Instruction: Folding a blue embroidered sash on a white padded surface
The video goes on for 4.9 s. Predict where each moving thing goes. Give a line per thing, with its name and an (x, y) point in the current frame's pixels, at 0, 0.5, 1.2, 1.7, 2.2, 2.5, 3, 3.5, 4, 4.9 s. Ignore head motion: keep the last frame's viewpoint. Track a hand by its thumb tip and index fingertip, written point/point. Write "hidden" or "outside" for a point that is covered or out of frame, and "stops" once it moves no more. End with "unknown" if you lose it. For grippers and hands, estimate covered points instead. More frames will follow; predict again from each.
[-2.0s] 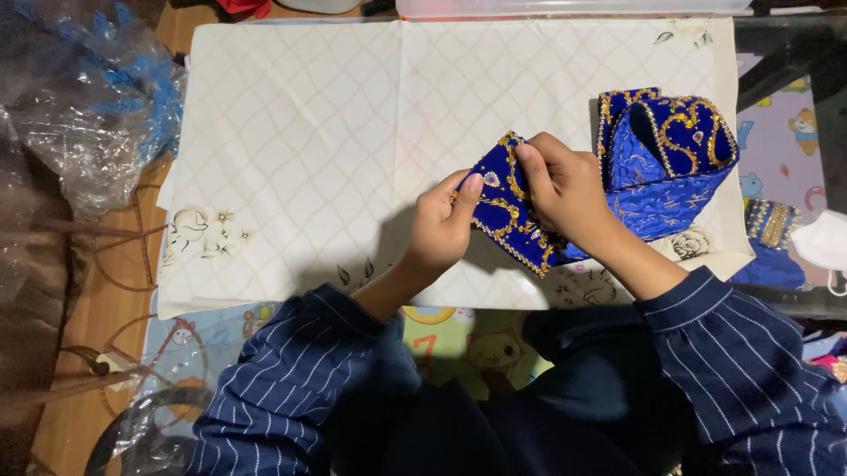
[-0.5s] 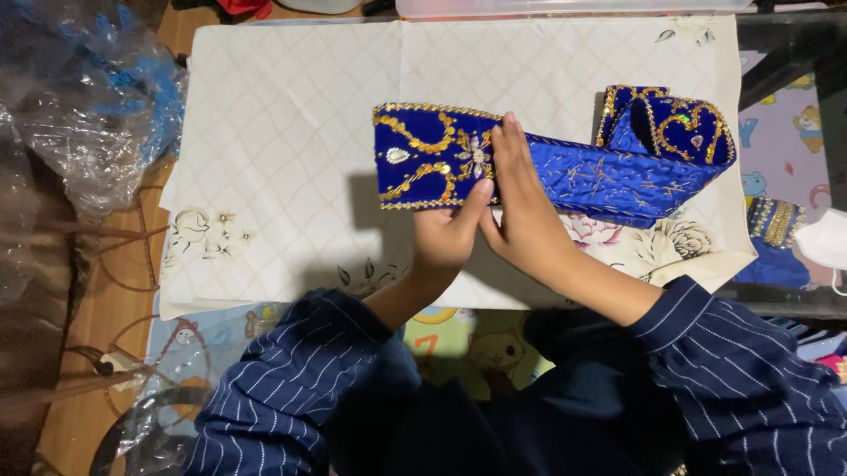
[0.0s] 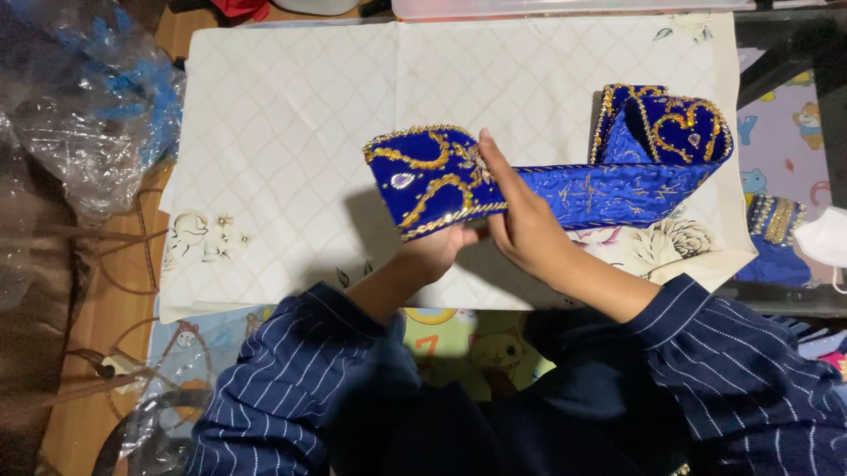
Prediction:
blue sash with gold embroidery: (562, 193) (542, 175) (535, 152) (555, 146) (543, 142) (543, 141) (592, 181) (592, 181) (521, 221) (500, 220)
left hand: (455, 201)/(474, 192) (472, 183)/(494, 202) (463, 179)/(477, 188) (460, 190)/(461, 178) (460, 162)/(442, 147) (451, 155)/(431, 140) (480, 192)/(462, 151) (487, 190)/(470, 159) (491, 194)/(480, 174) (444, 165)/(463, 184)
right hand: (496, 200)/(482, 136) (490, 222)/(455, 169) (470, 229)/(457, 199) (474, 215)/(493, 178) (483, 200)/(508, 229) (491, 180)/(512, 158) (460, 241)/(479, 136) (458, 237)/(476, 141) (503, 166)/(504, 181) (497, 168)/(505, 181)

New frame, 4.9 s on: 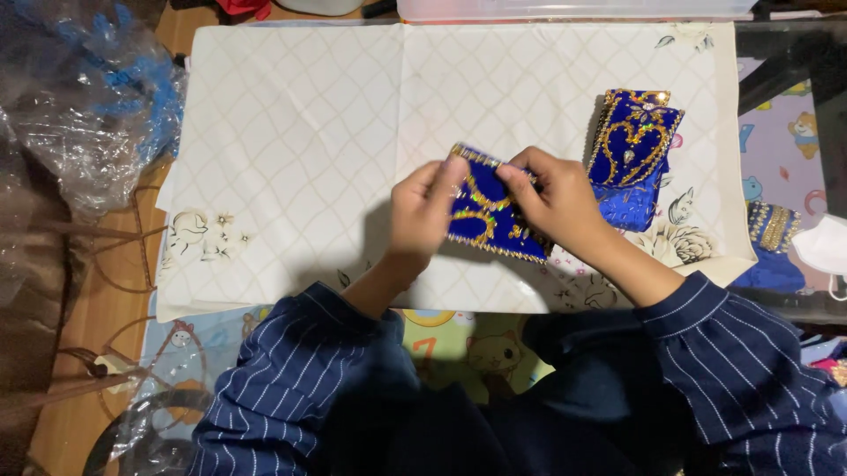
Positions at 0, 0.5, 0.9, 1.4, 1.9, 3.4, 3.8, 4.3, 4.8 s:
blue sash with gold embroidery: (506, 218) (518, 173) (501, 180) (504, 162) (503, 162) (498, 197) (519, 214) (513, 223) (531, 240)
left hand: (452, 161)/(469, 181) (541, 216)/(518, 191) (503, 221)/(497, 213) (479, 185)/(463, 155) (512, 186)/(448, 157) (469, 172)/(460, 157) (503, 195)/(491, 186) (480, 178)/(477, 199) (511, 199)/(504, 222)
right hand: (503, 167)/(511, 180) (539, 125)/(537, 168) (521, 143)/(514, 166) (509, 177)/(506, 168) (509, 172)/(515, 164) (494, 174)/(519, 186) (515, 155)/(515, 174) (516, 162)/(509, 182) (506, 165)/(517, 191)

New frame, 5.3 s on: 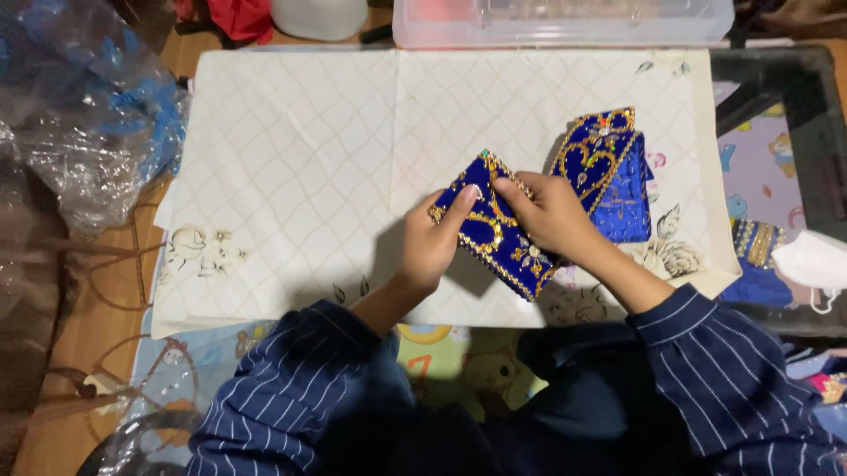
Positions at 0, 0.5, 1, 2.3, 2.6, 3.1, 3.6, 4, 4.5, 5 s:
blue sash with gold embroidery: (516, 238) (507, 246) (504, 209) (499, 208) (495, 208) (497, 214) (503, 222) (503, 226) (504, 204) (506, 210)
left hand: (469, 189)/(479, 207) (474, 192)/(478, 202) (436, 163)/(451, 169) (505, 233)/(494, 219) (491, 227)/(482, 211) (505, 246)/(493, 224) (480, 205)/(459, 217) (463, 184)/(454, 202) (473, 211)/(467, 208) (455, 209)/(449, 205)
right hand: (495, 182)/(515, 218) (488, 199)/(508, 216) (507, 171)/(526, 206) (511, 184)/(520, 213) (511, 197)/(515, 213) (511, 196)/(516, 212) (500, 190)/(513, 212) (500, 194)/(512, 214) (516, 236)/(516, 216) (534, 243)/(547, 231)

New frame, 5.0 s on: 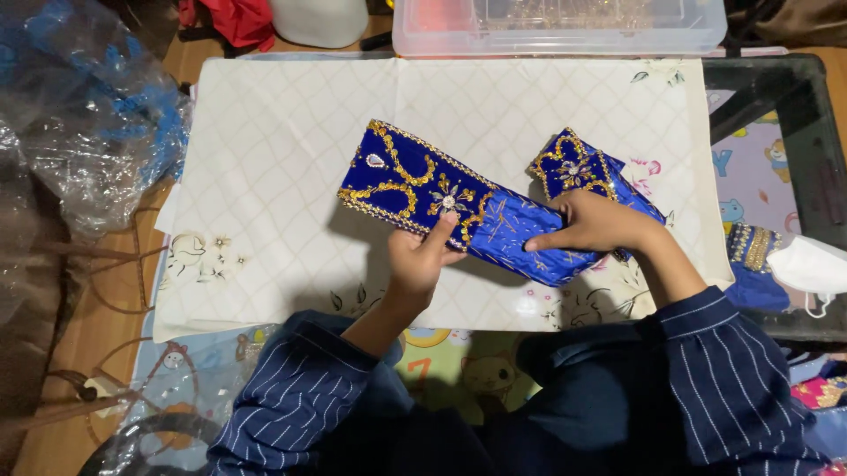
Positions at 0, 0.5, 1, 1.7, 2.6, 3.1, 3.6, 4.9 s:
blue sash with gold embroidery: (503, 219) (499, 223) (499, 224) (491, 230) (509, 253) (510, 259) (513, 264) (511, 251)
left hand: (452, 218)/(447, 214) (483, 233)/(475, 227) (483, 242)/(470, 228) (465, 200)/(471, 226) (469, 213)/(476, 235) (458, 214)/(461, 208) (464, 203)/(461, 192) (476, 230)/(440, 191)
right hand: (530, 252)/(543, 240) (501, 208)/(509, 218) (510, 206)/(514, 224) (488, 220)/(499, 227) (484, 196)/(503, 219) (475, 207)/(490, 222) (477, 213)/(493, 224) (495, 185)/(508, 207)

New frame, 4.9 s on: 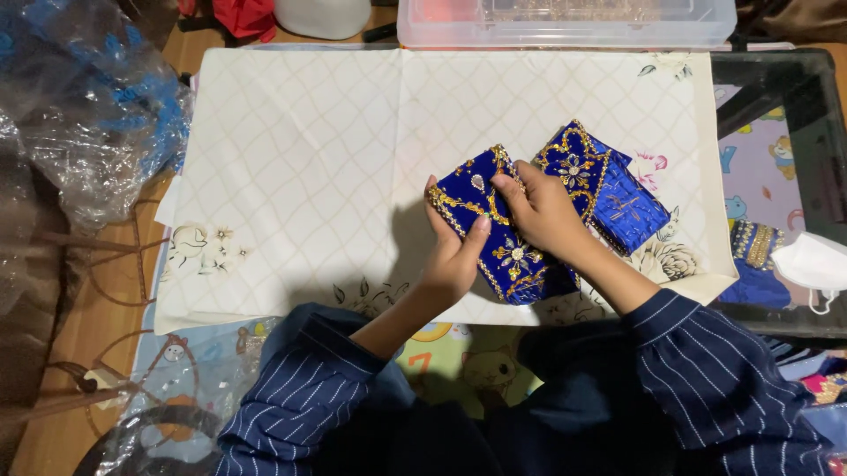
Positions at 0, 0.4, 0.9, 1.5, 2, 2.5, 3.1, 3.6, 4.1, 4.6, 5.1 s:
blue sash with gold embroidery: (513, 243) (496, 228) (503, 218) (498, 210) (498, 207) (496, 203) (503, 218) (501, 219) (521, 223) (524, 245) (494, 217)
left hand: (478, 222)/(442, 183) (446, 189)/(449, 190) (467, 205)/(430, 173) (459, 187)/(394, 168) (471, 204)/(404, 163) (499, 237)/(433, 165) (483, 228)/(452, 184) (484, 229)/(447, 175) (450, 223)/(473, 205) (473, 215)/(473, 207) (440, 194)/(425, 168)
right hand: (497, 176)/(511, 199) (488, 188)/(500, 219) (503, 176)/(514, 213) (507, 233)/(504, 205) (503, 229)/(498, 212) (501, 222)/(495, 200) (511, 208)/(502, 188) (508, 202)/(501, 188) (509, 207)/(512, 194) (515, 198)/(493, 174) (500, 207)/(486, 185)

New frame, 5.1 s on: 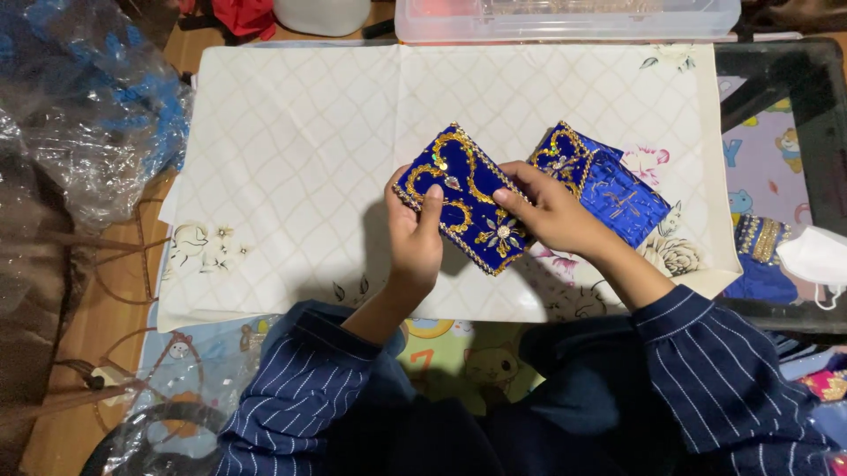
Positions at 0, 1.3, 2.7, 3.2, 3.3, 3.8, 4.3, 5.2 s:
blue sash with gold embroidery: (492, 214) (485, 186) (495, 199) (501, 199) (494, 203) (481, 211) (501, 228) (505, 248)
left hand: (437, 191)/(423, 166) (483, 215)/(454, 185) (487, 235)/(481, 208) (485, 217)/(479, 192) (475, 214)/(470, 191) (469, 212)/(448, 184) (489, 230)/(473, 206) (481, 221)/(472, 206)
right hand: (499, 204)/(485, 182) (492, 191)/(499, 168) (500, 171)/(505, 162) (508, 167)/(505, 163) (504, 175)/(501, 171) (491, 188)/(498, 204) (501, 171)/(503, 198) (490, 176)/(498, 194)

